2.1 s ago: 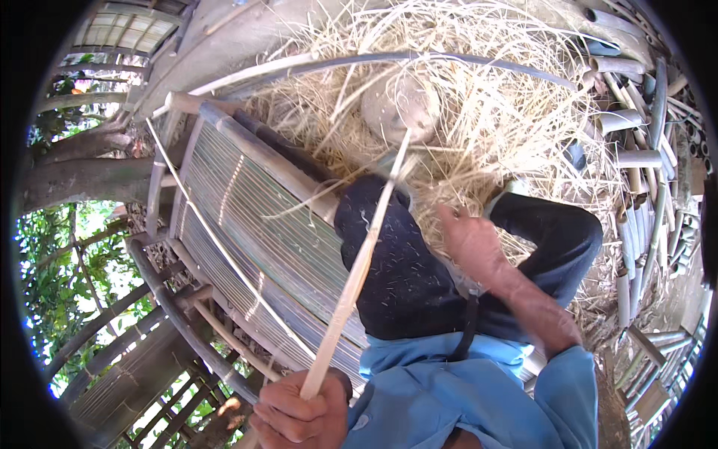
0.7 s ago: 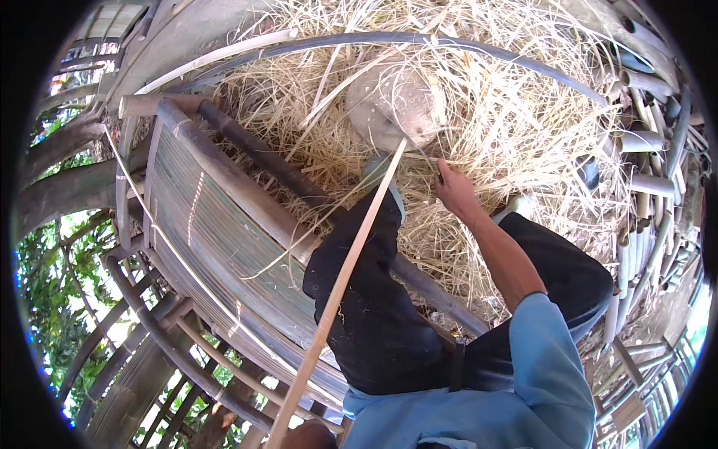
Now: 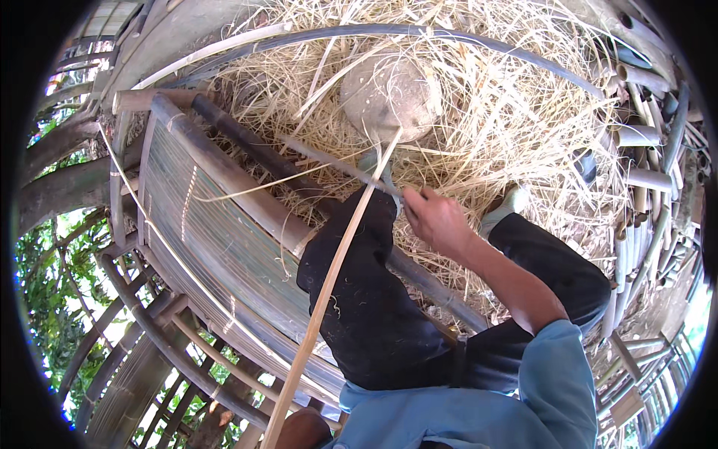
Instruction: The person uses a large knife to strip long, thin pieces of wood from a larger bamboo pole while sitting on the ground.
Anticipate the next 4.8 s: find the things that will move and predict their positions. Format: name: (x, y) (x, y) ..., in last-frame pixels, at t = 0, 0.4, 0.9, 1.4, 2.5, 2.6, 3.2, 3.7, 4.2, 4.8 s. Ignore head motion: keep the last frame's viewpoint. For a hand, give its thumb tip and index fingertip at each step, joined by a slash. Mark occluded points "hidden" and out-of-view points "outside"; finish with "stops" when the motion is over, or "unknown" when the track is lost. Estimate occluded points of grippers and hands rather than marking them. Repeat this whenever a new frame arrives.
large knife with black handle: (353, 172) (401, 132) (435, 141) (424, 125) (406, 108) (410, 102) (467, 127) (471, 87) (460, 69) (491, 104)
bamboo slat with dark outer skin: (329, 286) (324, 268) (310, 252) (324, 243) (336, 237) (328, 239) (125, 206) (108, 312) (133, 418) (295, 373)
right hand: (410, 210)/(411, 203) (427, 158)/(431, 151) (450, 162)/(458, 160) (439, 157)/(443, 140) (422, 147)/(435, 143) (427, 141)/(440, 138) (509, 171)/(522, 165) (490, 111)/(502, 109) (474, 146)/(488, 149) (502, 152)/(509, 162)

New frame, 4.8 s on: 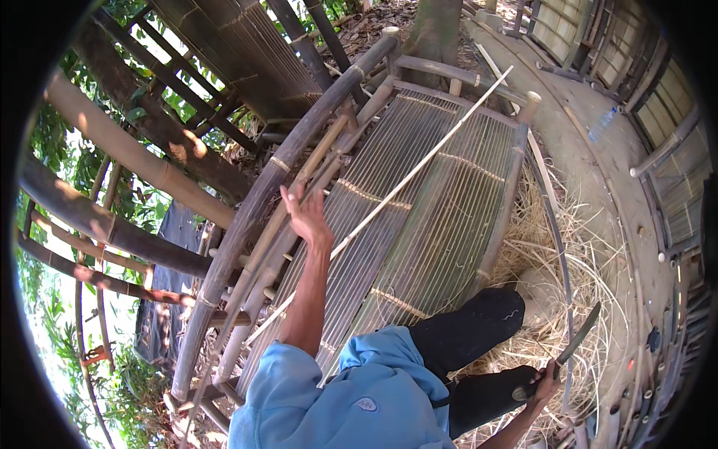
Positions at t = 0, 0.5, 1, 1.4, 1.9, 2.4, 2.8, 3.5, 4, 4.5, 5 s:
large knife with black handle: (571, 346) (565, 351) (565, 348) (563, 346) (563, 347) (563, 346) (556, 353) (556, 334) (570, 330) (572, 339) (568, 351)
bamboo slat with dark outer skin: (269, 247) (310, 237) (307, 232) (315, 226) (318, 223) (312, 213) (293, 237) (293, 237) (297, 262) (315, 241) (312, 241)
left hand: (297, 194)/(298, 186) (327, 243)/(312, 232) (299, 250)/(294, 243) (309, 233)/(309, 235) (317, 228)/(315, 234) (314, 212)/(309, 214) (325, 265)/(314, 253) (342, 315)/(328, 309) (247, 344)/(241, 346) (276, 320)/(266, 319) (296, 308)/(291, 316)
right hand: (553, 360)/(546, 366) (548, 361)/(543, 366) (546, 359)/(541, 365) (546, 358)/(541, 364) (545, 358)/(541, 365) (546, 360)/(542, 365) (538, 369)/(532, 374) (546, 346)/(541, 353) (558, 334)/(554, 343) (565, 341)/(560, 352) (553, 360)/(549, 365)

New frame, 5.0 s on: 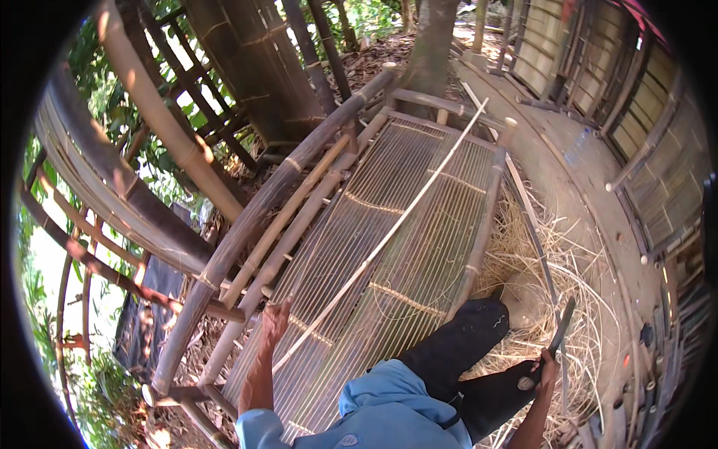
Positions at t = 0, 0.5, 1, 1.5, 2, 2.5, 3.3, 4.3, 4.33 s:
large knife with black handle: (558, 338) (553, 332) (550, 281) (582, 261) (550, 332) (537, 283) (523, 342) (567, 341) (559, 344)
bamboo slat with dark outer skin: (303, 258) (315, 266) (399, 164) (514, 89) (386, 204) (399, 240) (449, 223) (408, 240) (408, 239)
left hand: (291, 305)/(285, 316) (304, 321)/(298, 337) (397, 219)/(381, 256) (543, 79)/(553, 111) (456, 228)/(448, 241) (505, 304)/(505, 298) (514, 252)/(513, 249) (497, 279)/(496, 278) (498, 281)/(497, 280)
right hand: (544, 348)/(541, 355) (537, 347)/(536, 352) (525, 307)/(524, 312) (546, 295)/(547, 299) (525, 336)/(544, 327) (521, 324)/(533, 323) (512, 357)/(517, 358) (553, 358)/(557, 361) (546, 361)/(549, 364)

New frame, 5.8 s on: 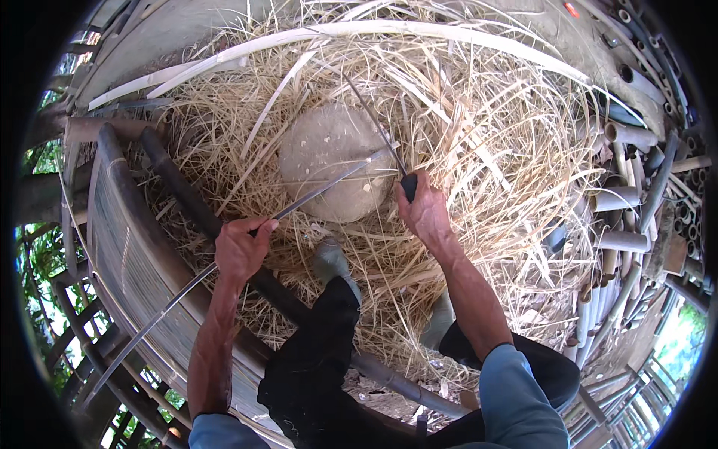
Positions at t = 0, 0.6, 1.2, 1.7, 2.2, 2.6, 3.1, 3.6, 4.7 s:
large knife with black handle: (381, 135) (385, 139) (384, 125) (357, 157) (513, 317) outside (265, 439) (239, 433) (243, 412)
bamboo slat with dark outer skin: (219, 263) (219, 265) (210, 276) (145, 389) outside hidden outside (237, 438) (233, 446)
left hand: (272, 224)/(263, 221) (272, 223)/(265, 220) (275, 229)/(269, 225) (187, 375)/(168, 374) outside/(116, 440) unknown
right hand: (398, 185)/(413, 176) (400, 189)/(412, 183) (399, 197)/(417, 192) (454, 268)/(493, 246) (499, 372)/(506, 354) outside (348, 446)/(362, 435) (316, 448)/(324, 439) (305, 429)/(312, 418)

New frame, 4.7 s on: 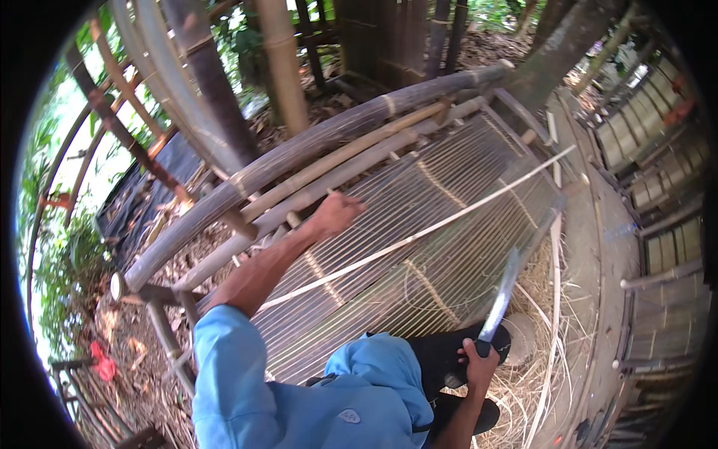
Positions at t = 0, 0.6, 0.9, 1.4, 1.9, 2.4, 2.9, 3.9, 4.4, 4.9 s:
large knife with black handle: (498, 309) (503, 307) (499, 302) (498, 298) (493, 300) (492, 304) (488, 306) (513, 331) (511, 326) (527, 346)
bamboo slat with dark outer skin: (348, 195) (287, 224) (281, 217) (286, 216) (286, 217) (303, 210) (296, 216) (356, 179) (357, 172) (400, 158)
left hand: (357, 208)/(357, 208) (271, 253)/(250, 233) (228, 282)/(204, 273) (233, 267)/(224, 273) (240, 267)/(229, 277) (253, 265)/(236, 256) (253, 262)/(233, 254) (332, 193)/(329, 198) (326, 197)/(320, 198) (400, 205)/(396, 198)
right hand: (465, 339)/(467, 343) (475, 336)/(475, 340) (479, 330)/(479, 334) (478, 329)/(480, 333) (475, 329)/(477, 335) (473, 333)/(475, 338) (467, 336)/(470, 340) (486, 357)/(486, 364) (483, 351)/(483, 358) (496, 364)/(494, 371)

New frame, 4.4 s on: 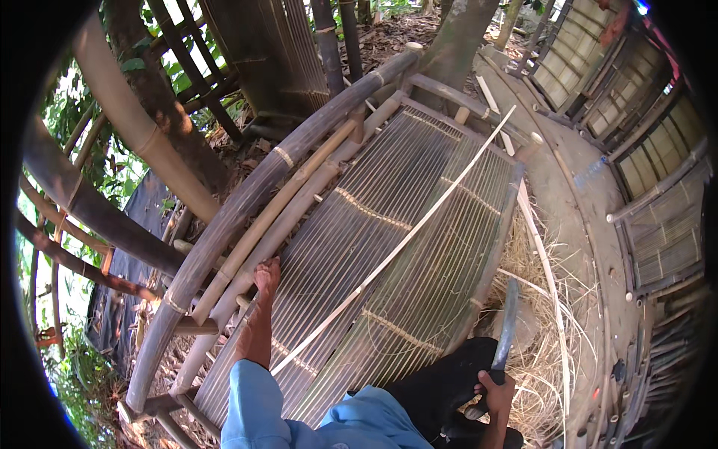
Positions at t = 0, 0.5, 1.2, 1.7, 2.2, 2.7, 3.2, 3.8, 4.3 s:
large knife with black handle: (505, 337) (527, 351) (541, 388) (565, 402) (522, 367) (523, 370) (549, 357) (537, 352) (520, 347)
bamboo slat with dark outer skin: (301, 224) (332, 202) hidden hidden hidden hidden hidden hidden hidden
bamboo slat with pale inner face: (387, 260) (387, 260) (405, 197) (598, 60) (521, 163) (464, 227) (419, 290) (410, 286) (422, 272)
left hand: (279, 260)/(275, 262) (349, 250)/(344, 245) (446, 223)/(432, 225) unknown
right hand: (481, 372)/(484, 377) (498, 381)/(498, 387) (511, 408)/(509, 414) (531, 419)/(536, 417) (498, 396)/(511, 390) (498, 400)/(509, 394) (513, 413)/(526, 405) (505, 400)/(513, 401) (498, 382)/(504, 384)

